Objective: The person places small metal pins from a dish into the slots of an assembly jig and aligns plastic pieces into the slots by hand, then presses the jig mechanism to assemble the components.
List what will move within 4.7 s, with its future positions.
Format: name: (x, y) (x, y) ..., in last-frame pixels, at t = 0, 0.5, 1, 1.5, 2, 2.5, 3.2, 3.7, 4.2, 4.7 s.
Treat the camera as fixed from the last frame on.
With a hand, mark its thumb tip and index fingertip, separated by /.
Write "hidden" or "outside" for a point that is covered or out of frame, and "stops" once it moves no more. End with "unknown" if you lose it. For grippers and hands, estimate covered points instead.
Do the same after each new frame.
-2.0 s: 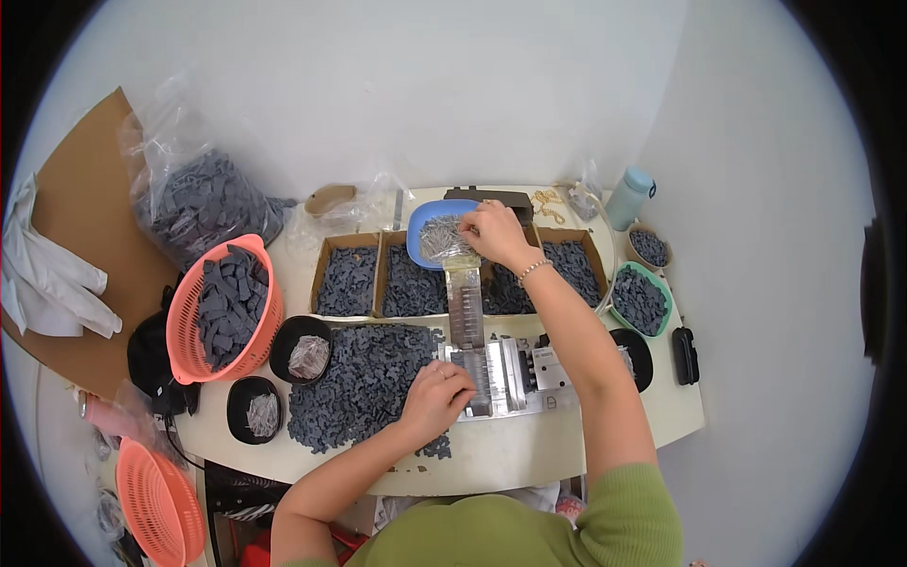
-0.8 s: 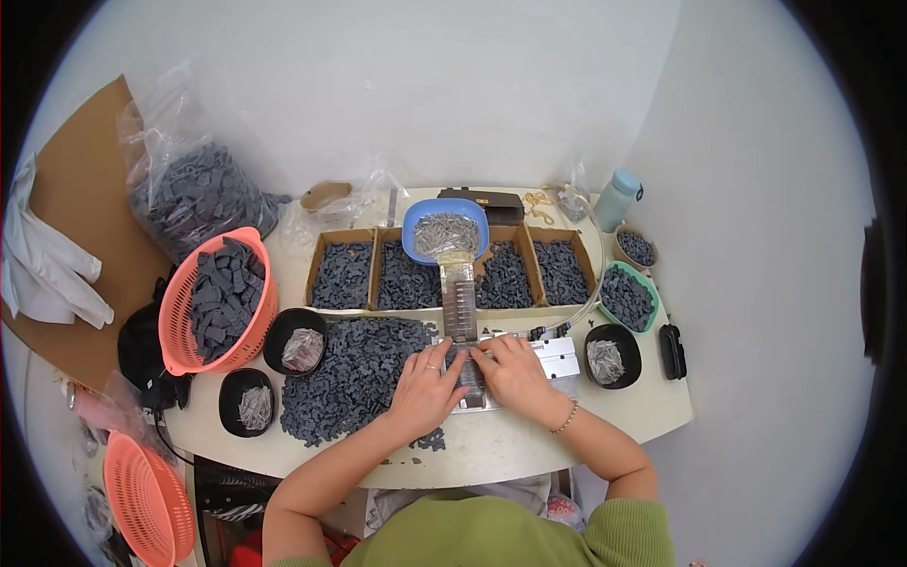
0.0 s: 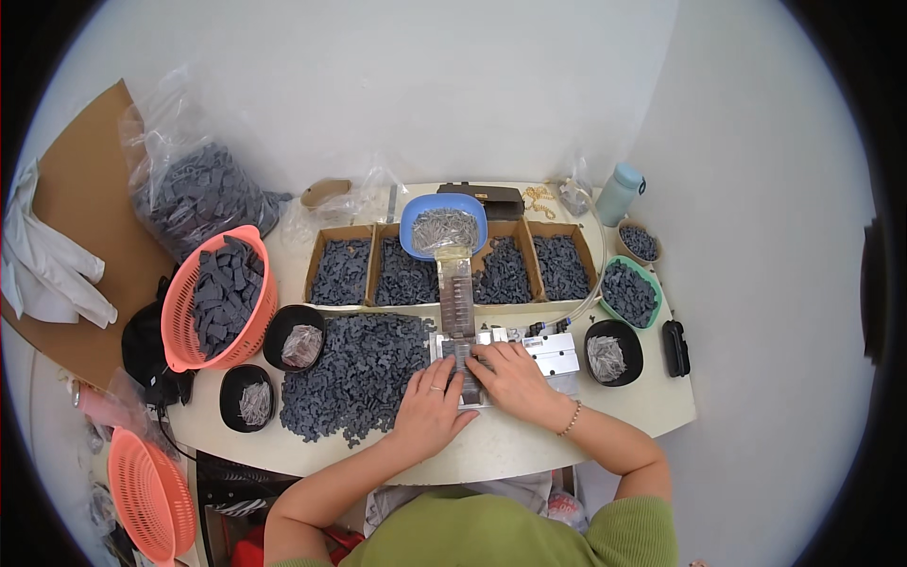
clear hinged jig lid: (455, 292) (455, 292) (454, 293) (460, 370) (465, 369) (462, 293) stops
gray plastic link strip: (461, 367) (461, 367) (461, 367) (463, 368) (464, 368) (466, 369) (318, 301) (232, 253) hidden hidden
left hand: (473, 414)/(461, 372) (465, 408)/(458, 371) (460, 406)/(451, 367) (421, 370)/(413, 340) (420, 387)/(420, 364) (441, 407)/(446, 384) (390, 319)/(390, 314) (238, 255)/(225, 243) (346, 271)/(351, 264) (456, 397)/(449, 387)
right hand: (485, 379)/(473, 357) (468, 364)/(468, 357) (467, 246)/(474, 227) (474, 418)/(464, 406) (474, 431)/(458, 415) (470, 292)/(470, 250) (565, 281)/(562, 277) (555, 287)/(558, 276) (548, 299)/(542, 293) (475, 376)/(469, 368)

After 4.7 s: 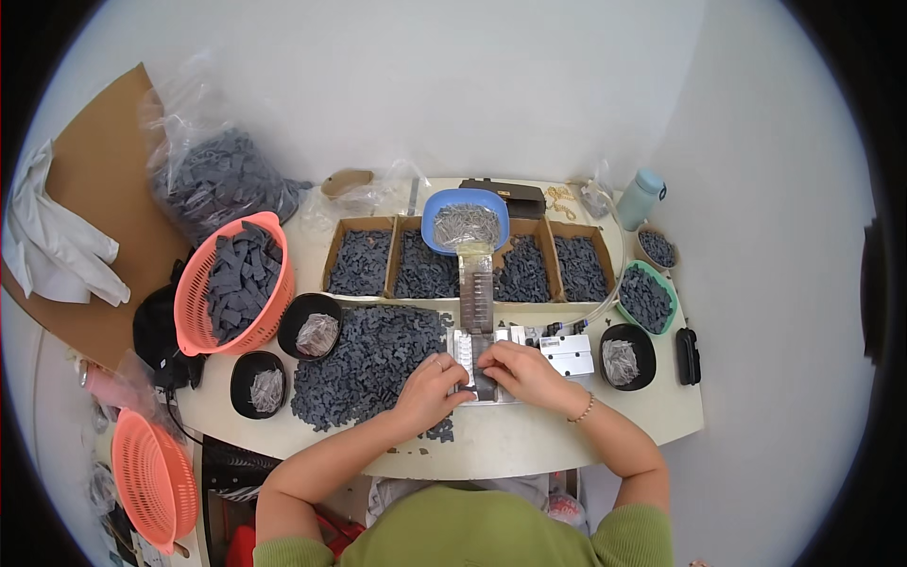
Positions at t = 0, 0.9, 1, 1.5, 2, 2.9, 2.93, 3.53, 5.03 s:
left hand: (470, 394)/(463, 383) (426, 272)/(427, 271) (424, 273)/(425, 272) (461, 365)/(457, 359) (458, 407)/(469, 391) (442, 347)/(441, 343) (445, 348)/(444, 344) (450, 404)/(462, 380) (439, 358)/(445, 349)
right hand: (489, 373)/(484, 366) (499, 382)/(483, 369) (519, 330)/(508, 321) (509, 277)/(506, 275) (510, 279)/(505, 272) (482, 386)/(471, 372) (482, 386)/(470, 372) (461, 352)/(451, 342) (484, 372)/(476, 361)

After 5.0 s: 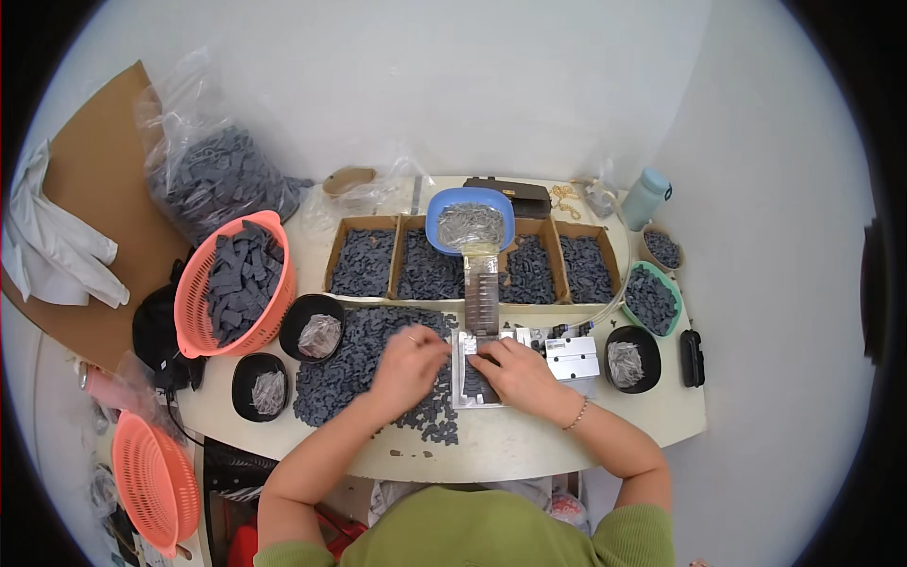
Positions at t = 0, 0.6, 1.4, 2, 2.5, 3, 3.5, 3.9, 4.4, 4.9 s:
left hand: (442, 360)/(448, 350) (432, 360)/(434, 351) (463, 380)/(465, 363) (465, 375)/(467, 354) (433, 378)/(436, 356) (294, 362)/(285, 342) (268, 387)/(264, 381) (254, 379)/(252, 378) (456, 397)/(471, 383) (472, 407)/(484, 387)
right hand: (487, 373)/(479, 362) (465, 336)/(466, 332) (478, 371)/(470, 354) (636, 310)/(630, 299) (632, 309)/(630, 301) (647, 292)/(650, 290) (571, 314)/(570, 305) (481, 355)/(477, 346) (616, 356)/(615, 347) (628, 357)/(631, 354)

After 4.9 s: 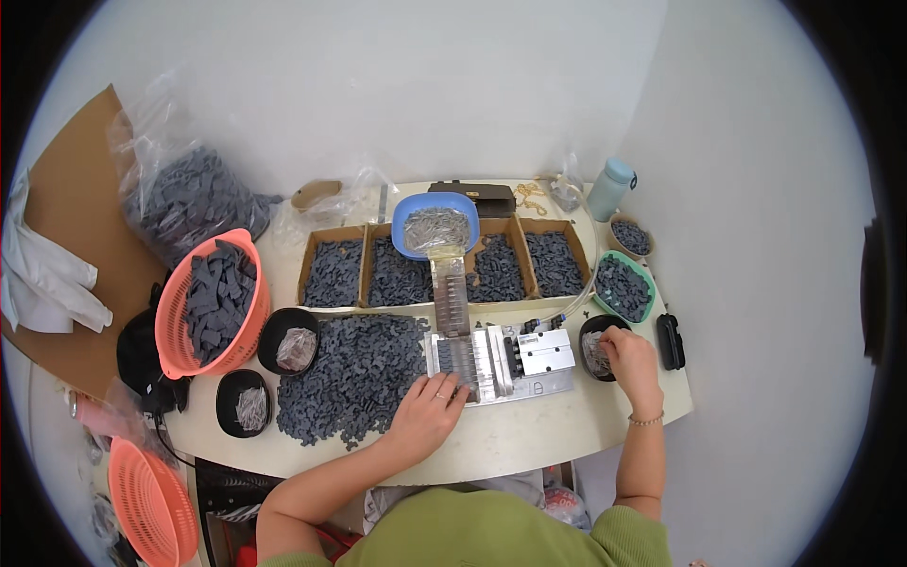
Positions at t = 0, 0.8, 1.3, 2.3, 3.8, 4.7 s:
left hand: (452, 408)/(462, 387) (314, 354)/(309, 331) (289, 346)/(288, 343) (444, 381)/(443, 378) (459, 383)/(452, 347) (455, 404)/(448, 369)
right hand: (606, 346)/(608, 343) (481, 393)/(470, 385) (465, 235)/(463, 231) (465, 228)/(468, 224) (478, 370)/(466, 345) (479, 394)/(468, 369)

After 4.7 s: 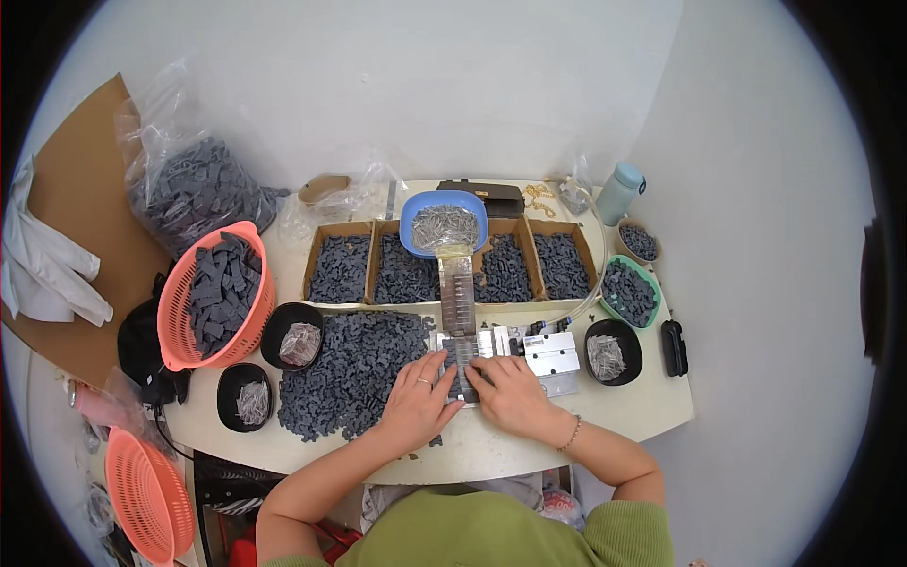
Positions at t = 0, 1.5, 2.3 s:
clear hinged jig lid: (456, 291) (463, 370) (458, 289)
left hand: (459, 404)/(453, 368) (434, 435)/(434, 425) (447, 401)/(450, 382)
right hand: (483, 394)/(473, 369) (464, 444)/(462, 417) (464, 284)/(470, 242)

